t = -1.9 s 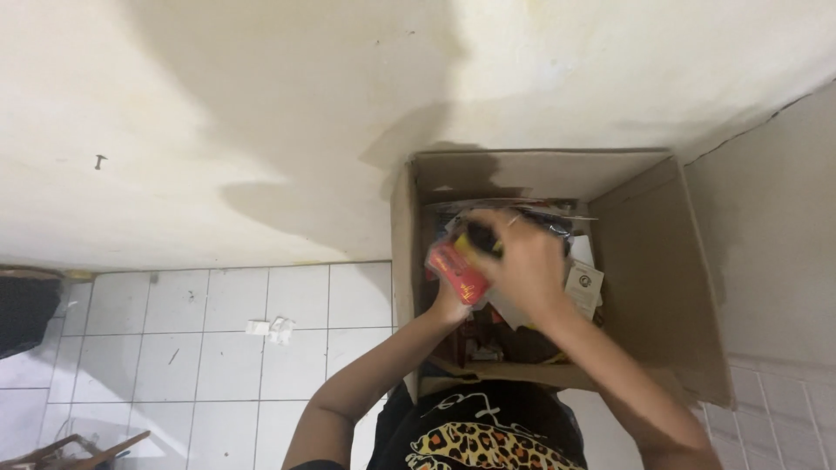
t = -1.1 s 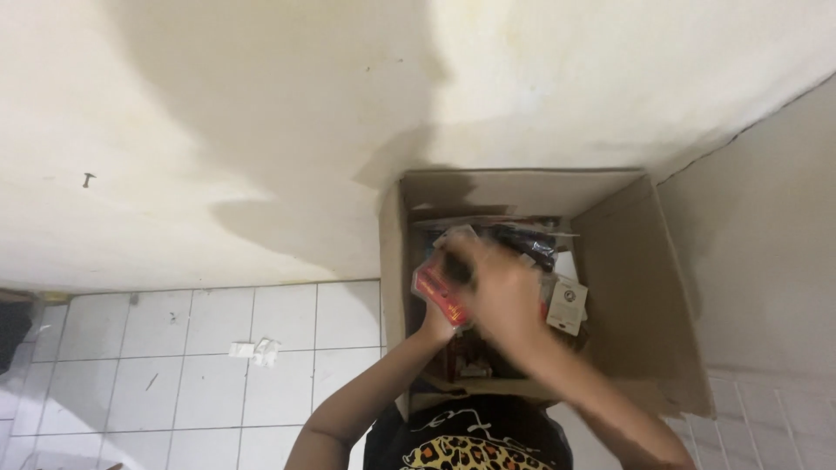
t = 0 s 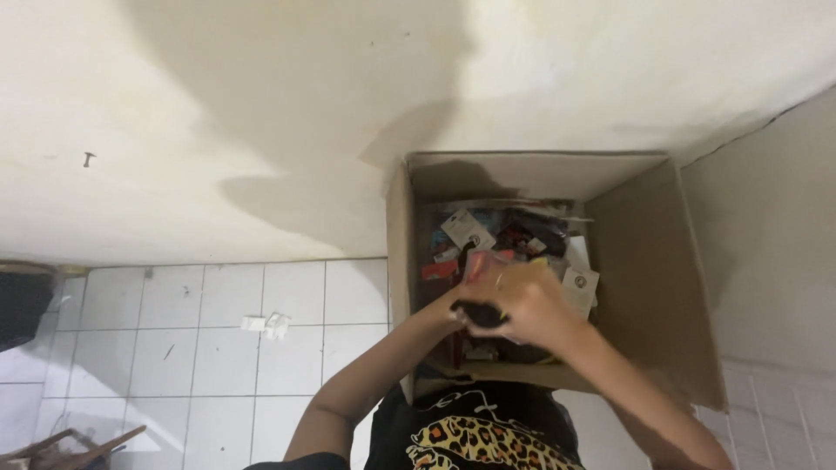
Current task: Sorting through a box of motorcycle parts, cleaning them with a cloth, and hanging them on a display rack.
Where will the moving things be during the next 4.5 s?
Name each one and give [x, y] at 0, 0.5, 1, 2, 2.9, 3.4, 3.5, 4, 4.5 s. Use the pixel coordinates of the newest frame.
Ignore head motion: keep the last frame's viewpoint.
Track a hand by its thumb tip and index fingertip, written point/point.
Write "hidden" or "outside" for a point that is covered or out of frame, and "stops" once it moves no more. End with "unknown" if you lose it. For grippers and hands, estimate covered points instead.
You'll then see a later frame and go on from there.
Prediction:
yellow and black cloth: [482, 312] [503, 265] [479, 330] [500, 319] [491, 281] [526, 306] [519, 327] [520, 279] [491, 301]
red blister pack of rollers: [489, 270] [497, 309] [504, 282] [494, 283] [483, 303] [487, 289] [487, 283] [492, 305] [478, 294]
left hand: [492, 295]/[489, 272] [504, 287]/[505, 276] [499, 286]/[501, 285] [513, 293]/[520, 288] [504, 289]/[516, 272] [495, 300]/[509, 278] [495, 303]/[507, 279] [494, 309]/[492, 302] [491, 295]/[498, 287]
right hand: [465, 320]/[469, 295] [491, 271]/[499, 244] [485, 322]/[483, 295] [491, 323]/[499, 301] [474, 286]/[483, 264] [520, 307]/[519, 286] [511, 318]/[513, 303] [505, 285]/[514, 269] [478, 311]/[483, 279]

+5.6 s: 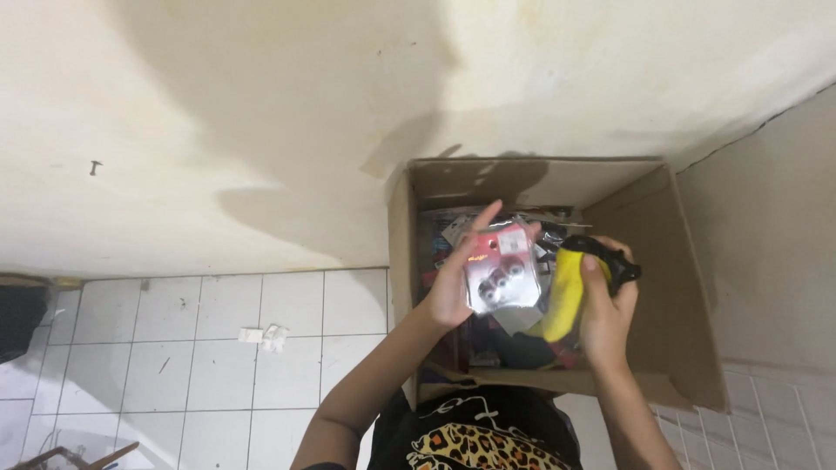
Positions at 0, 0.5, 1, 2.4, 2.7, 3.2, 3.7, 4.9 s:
yellow and black cloth: [577, 281] [486, 296] [504, 253] [497, 248] [497, 235] [470, 242] [470, 257] [533, 292]
red blister pack of rollers: [502, 269] [460, 254] [480, 276] [483, 278] [482, 277] [461, 271] [460, 270] [477, 267]
left hand: [475, 237]/[503, 206] [423, 227]/[445, 217] [479, 233]/[497, 223] [465, 231]/[494, 241] [455, 228]/[497, 251] [444, 216]/[488, 221] [446, 231]/[494, 233] [450, 225]/[496, 215]
right hand: [576, 257]/[584, 245] [475, 302]/[490, 276] [495, 269]/[503, 238] [496, 277]/[489, 237] [492, 262]/[492, 222] [473, 263]/[471, 224] [481, 272]/[478, 233] [511, 307]/[498, 307]

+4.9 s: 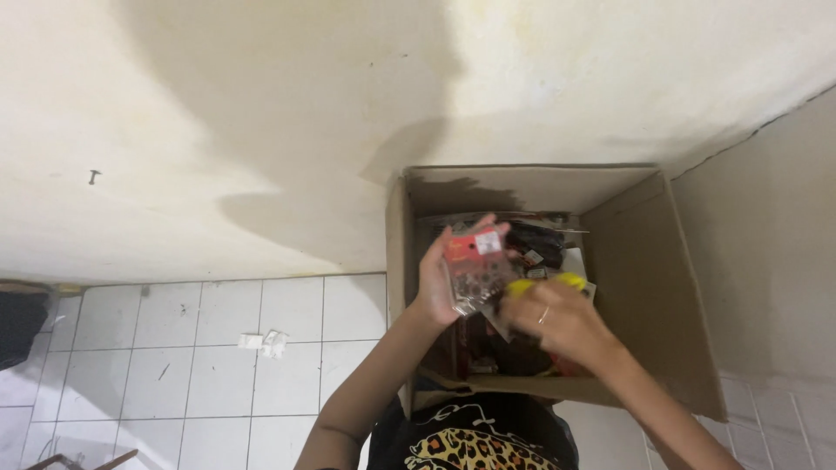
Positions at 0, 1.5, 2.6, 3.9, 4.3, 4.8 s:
yellow and black cloth: [533, 292] [523, 254] [524, 249] [503, 283] [496, 263] [521, 229]
red blister pack of rollers: [477, 268] [488, 273] [493, 265] [461, 245] [471, 269] [505, 288]
left hand: [450, 226]/[495, 216] [454, 219]/[510, 203] [471, 204]/[520, 209] [422, 215]/[469, 186] [458, 226]/[499, 216] [493, 237]/[522, 264]
right hand: [510, 308]/[498, 307] [499, 251]/[506, 250] [496, 246]/[511, 241] [495, 254]/[506, 253] [476, 250]/[491, 252] [507, 211]/[512, 214]

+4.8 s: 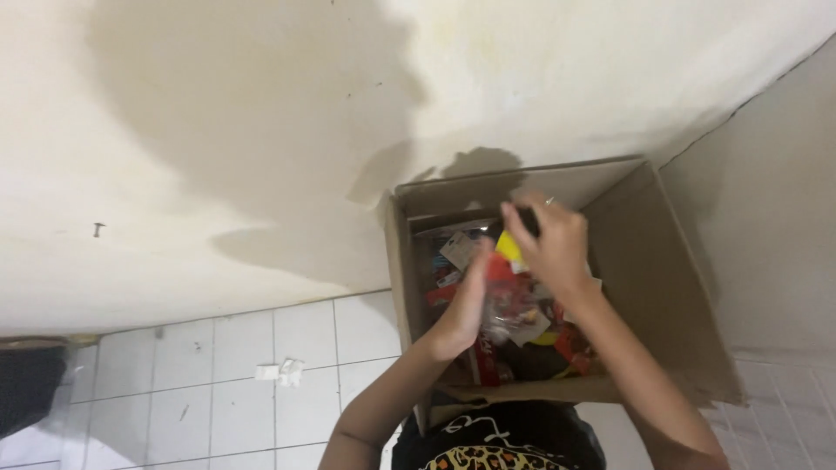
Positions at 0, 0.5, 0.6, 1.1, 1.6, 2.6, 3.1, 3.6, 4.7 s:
yellow and black cloth: [517, 234] [533, 295] [540, 298] [539, 263] [478, 257] [521, 306] hidden hidden [515, 305]
red blister pack of rollers: [507, 294] [482, 266] [490, 260] [476, 257] [478, 240] hidden hidden outside outside
left hand: [489, 245]/[522, 268] [476, 234]/[491, 226] [480, 233]/[478, 212] [450, 239]/[488, 230] [460, 246]/[496, 246] unknown
right hand: [501, 218]/[507, 220] [505, 282]/[530, 243] [511, 290]/[535, 254] [516, 246]/[534, 231] [470, 241]/[484, 237] [546, 315]/[539, 295] unknown

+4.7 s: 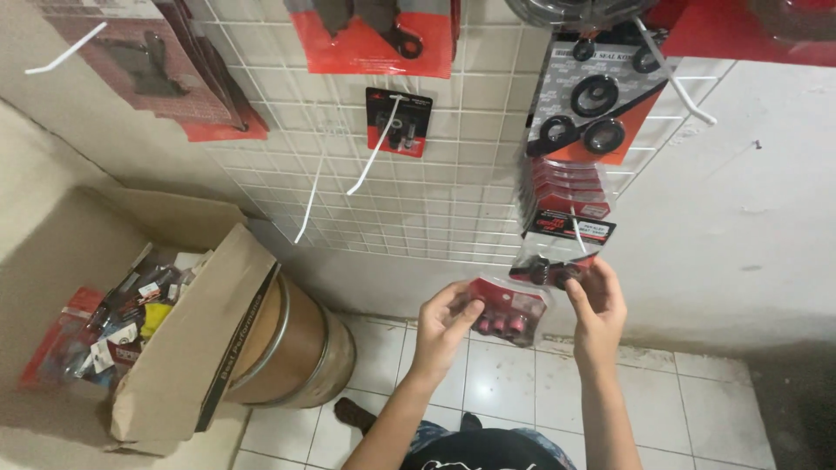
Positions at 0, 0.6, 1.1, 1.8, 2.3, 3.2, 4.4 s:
red blister pack of rollers: [503, 312] [476, 289] [566, 283] [573, 249] [583, 235] stops
black-topped clear blister pack: [560, 252] [587, 279] [679, 322] [685, 331] [507, 321] [374, 245] [392, 149]
left hand: [483, 300]/[486, 284] [455, 286]/[455, 264] [539, 279]/[537, 258] [548, 250]/[543, 234] [409, 258]/[438, 244] [321, 245]/[310, 190] [353, 170]/[348, 133]
right hand: [565, 280]/[585, 256] [589, 317]/[614, 283] [661, 354]/[694, 329] [675, 361]/[701, 344] [525, 354]/[550, 314] [401, 297]/[429, 263] [403, 183]/[424, 162]

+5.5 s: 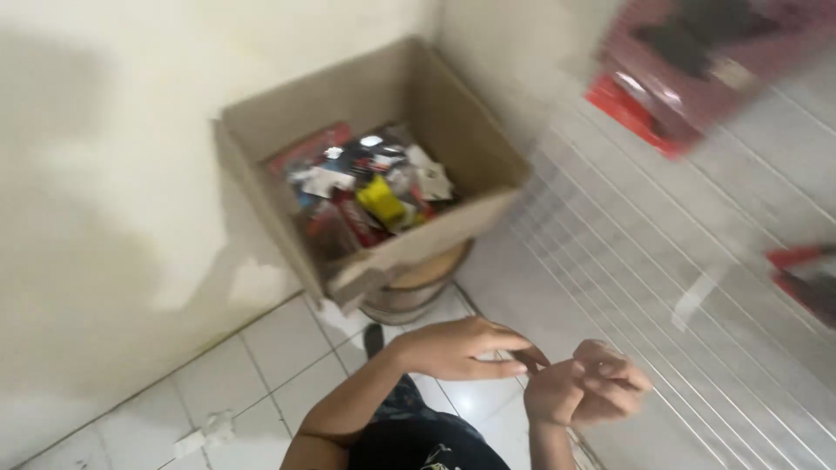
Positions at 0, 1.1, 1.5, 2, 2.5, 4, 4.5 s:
yellow and black cloth: [380, 201] [391, 202] [431, 174] [427, 222] [416, 207] [372, 134] [337, 79]
white-backed carded part: hidden hidden hidden hidden [392, 199] [350, 147] [312, 169]
left hand: [516, 365]/[533, 358] [271, 174]/[287, 167] [271, 173]/[289, 171] [279, 174]/[296, 171] [274, 171]/[292, 172] [292, 164]/[311, 160] [295, 166]/[290, 162]
right hand: [580, 363]/[591, 372] [391, 187]/[396, 189] [425, 168]/[429, 176] [413, 218]/[424, 216] [394, 208]/[407, 201] [382, 161]/[361, 148] [375, 75]/[367, 76]

